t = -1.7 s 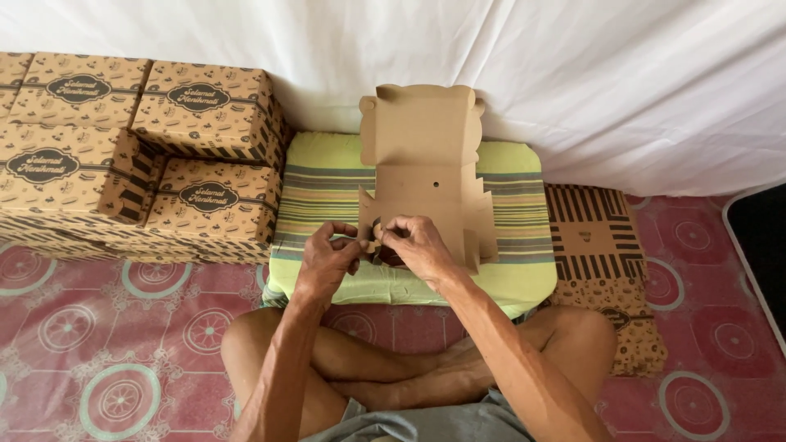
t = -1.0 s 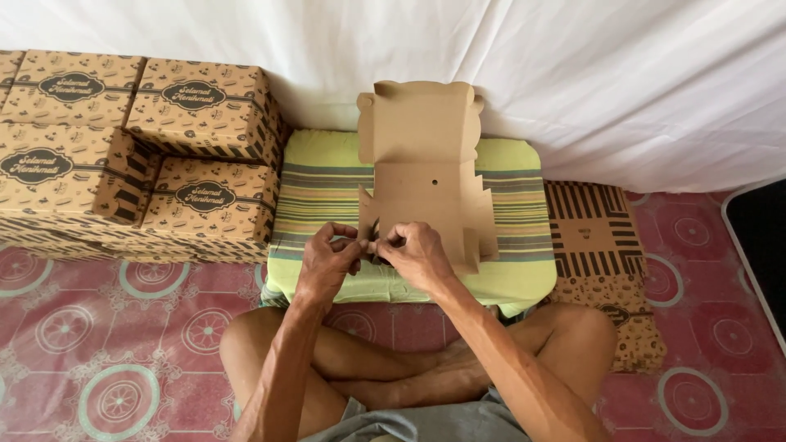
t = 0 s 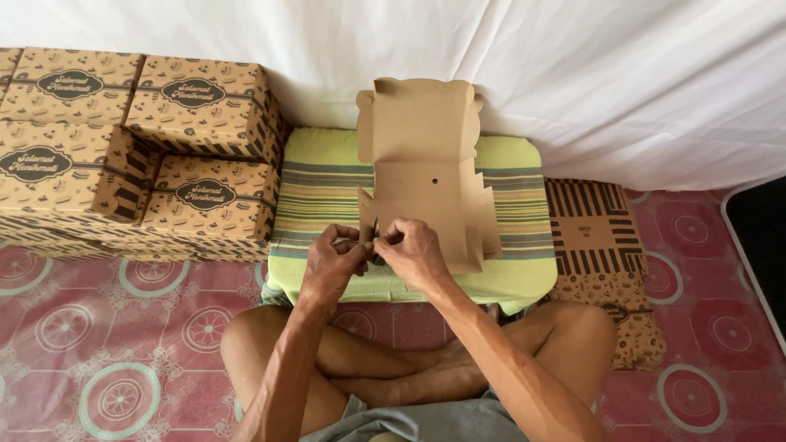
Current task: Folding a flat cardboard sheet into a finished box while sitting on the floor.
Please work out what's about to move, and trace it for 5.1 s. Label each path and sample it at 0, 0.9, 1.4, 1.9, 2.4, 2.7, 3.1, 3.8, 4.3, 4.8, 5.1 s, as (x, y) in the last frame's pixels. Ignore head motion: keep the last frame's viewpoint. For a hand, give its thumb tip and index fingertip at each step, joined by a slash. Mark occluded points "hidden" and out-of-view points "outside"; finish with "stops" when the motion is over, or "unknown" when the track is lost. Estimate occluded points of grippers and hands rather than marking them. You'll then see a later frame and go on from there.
brown cardboard box with lid: (422, 178) (422, 179) (422, 179) (421, 179) (421, 177) (419, 178) (419, 178) (404, 185) (405, 184) (411, 187) (413, 189)
left hand: (370, 247)/(362, 238) (367, 243)/(363, 247) (368, 246)/(368, 257) (364, 246)/(370, 259) (377, 248)/(366, 259) (376, 248)/(368, 255) (374, 250)/(365, 258) (333, 245)/(326, 257) (415, 260)/(400, 265) (418, 263)/(406, 274) (424, 263)/(407, 276)
right hand: (376, 243)/(386, 249) (379, 244)/(383, 251) (377, 249)/(378, 242) (374, 247)/(375, 240) (379, 247)/(374, 240) (385, 248)/(377, 244) (383, 245)/(375, 238) (466, 258)/(465, 273) (439, 269)/(440, 282) (431, 274)/(433, 282) (427, 275)/(430, 281)

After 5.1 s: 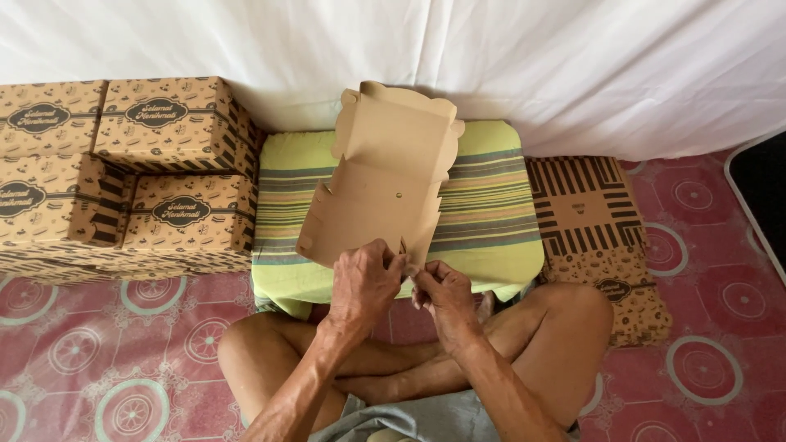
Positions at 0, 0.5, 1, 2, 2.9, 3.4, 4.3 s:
left hand: (403, 258)/(387, 273) (395, 256)/(384, 270) (396, 257)/(386, 268) (388, 263)/(393, 266) (441, 253)/(436, 252) (445, 254)/(440, 253) (453, 253)/(442, 252)
right hand: (408, 270)/(413, 276) (408, 270)/(412, 277) (407, 270)/(413, 279) (413, 266)/(412, 278) (443, 255)/(452, 249) (443, 248)/(460, 262) (453, 253)/(465, 266)

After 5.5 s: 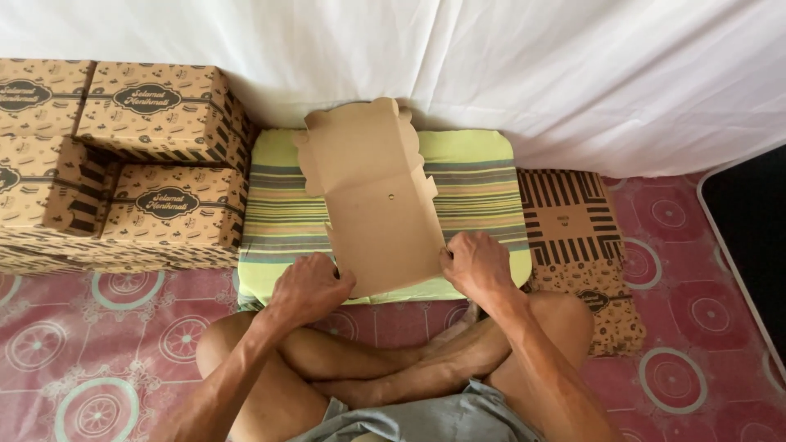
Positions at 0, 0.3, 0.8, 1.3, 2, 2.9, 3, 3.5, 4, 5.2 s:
brown cardboard box with lid: (372, 194) (382, 191) (384, 196) (385, 193) (379, 202) (383, 200) (382, 199) (390, 193) (384, 207) (403, 220)
left hand: (351, 276)/(329, 300) (343, 270)/(331, 291) (341, 272)/(325, 297) (342, 273)/(329, 298) (377, 291)/(354, 326) (322, 215)/(319, 215) (325, 218)/(328, 216) (335, 228)/(333, 228) (321, 222)/(321, 231) (358, 254)/(353, 260)
right hand: (445, 251)/(464, 273) (446, 262)/(462, 276) (444, 261)/(461, 279) (446, 260)/(457, 268) (462, 241)/(479, 257) (406, 294)/(403, 284) (406, 295)/(401, 283) (407, 283)/(417, 261) (435, 187)/(443, 174) (450, 185)/(446, 176)

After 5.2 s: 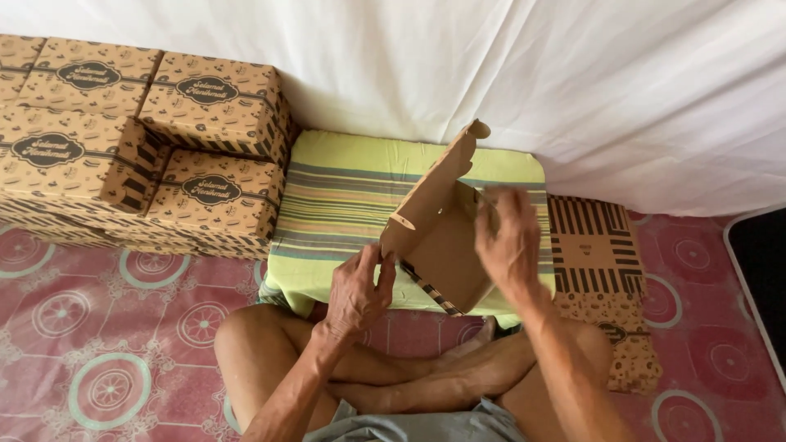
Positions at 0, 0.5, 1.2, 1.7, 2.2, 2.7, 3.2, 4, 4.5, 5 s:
brown cardboard box with lid: (440, 227) (457, 224) (458, 227) (458, 226) (459, 226) (460, 227) (462, 225) (464, 229) stops
left hand: (392, 255)/(386, 260) (395, 263)/(385, 252) (406, 264)/(403, 277) (402, 275)/(408, 285) (406, 267)/(408, 284) (408, 269)/(412, 281) (409, 268)/(414, 280) (410, 265)/(414, 282) (410, 264)/(416, 279) (414, 262)/(413, 275)
right hand: (485, 201)/(482, 192) (413, 259)/(410, 262) (418, 260)/(413, 264) (416, 260)/(418, 263) (414, 257)/(414, 258) (424, 258)/(420, 263) (424, 256)/(421, 261) (416, 264)/(421, 264) (416, 263)/(418, 263) (423, 248)/(423, 254)

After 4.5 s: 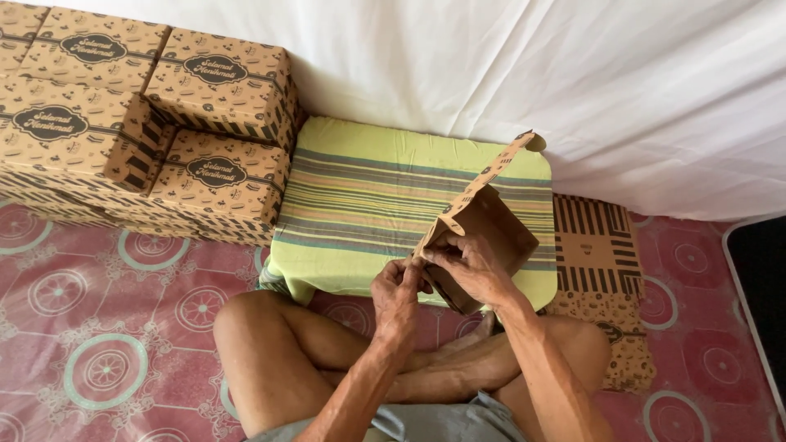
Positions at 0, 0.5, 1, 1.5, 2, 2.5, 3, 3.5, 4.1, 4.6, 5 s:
brown cardboard box with lid: (476, 226) (478, 224) (482, 226) (479, 227) (478, 229) (473, 218) (475, 228) (458, 219) (452, 220) (419, 221) (416, 218)
left hand: (417, 256)/(422, 271) (421, 255)/(419, 267) (426, 252)/(420, 268) (429, 251)/(423, 267) (433, 247)/(429, 278) (417, 246)/(428, 272) (391, 264)/(401, 277) (390, 262)/(399, 277) (400, 256)/(389, 256) (442, 230)/(434, 241) (474, 209)/(448, 225)
right hand: (424, 255)/(425, 255) (431, 241)/(431, 246) (430, 252)/(430, 251) (432, 258)/(433, 245) (435, 248)/(445, 239) (426, 265)/(426, 271) (410, 254)/(415, 259) (396, 238)/(403, 250) (515, 239)/(528, 228) (472, 262)/(473, 254) (466, 268)/(468, 258)

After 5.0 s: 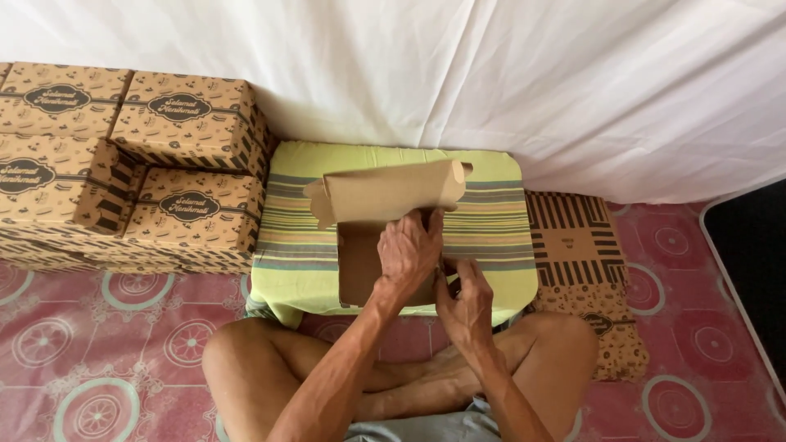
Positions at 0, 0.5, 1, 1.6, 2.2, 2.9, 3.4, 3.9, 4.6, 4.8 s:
left hand: (443, 213)/(421, 232) (433, 226)/(431, 224) (431, 227)/(430, 222) (425, 226)/(423, 230) (427, 225)/(424, 230) (426, 229)/(423, 234) (425, 233)/(421, 236) (426, 235)/(423, 238) stops
right hand: (441, 271)/(442, 262) (439, 245)/(442, 243) (445, 235)/(443, 233) (452, 238)/(452, 240) (439, 232)/(441, 237) (436, 233)/(438, 236) (432, 235)/(437, 238) (436, 233)/(442, 236) (435, 235)/(440, 241) (434, 237)/(441, 243)

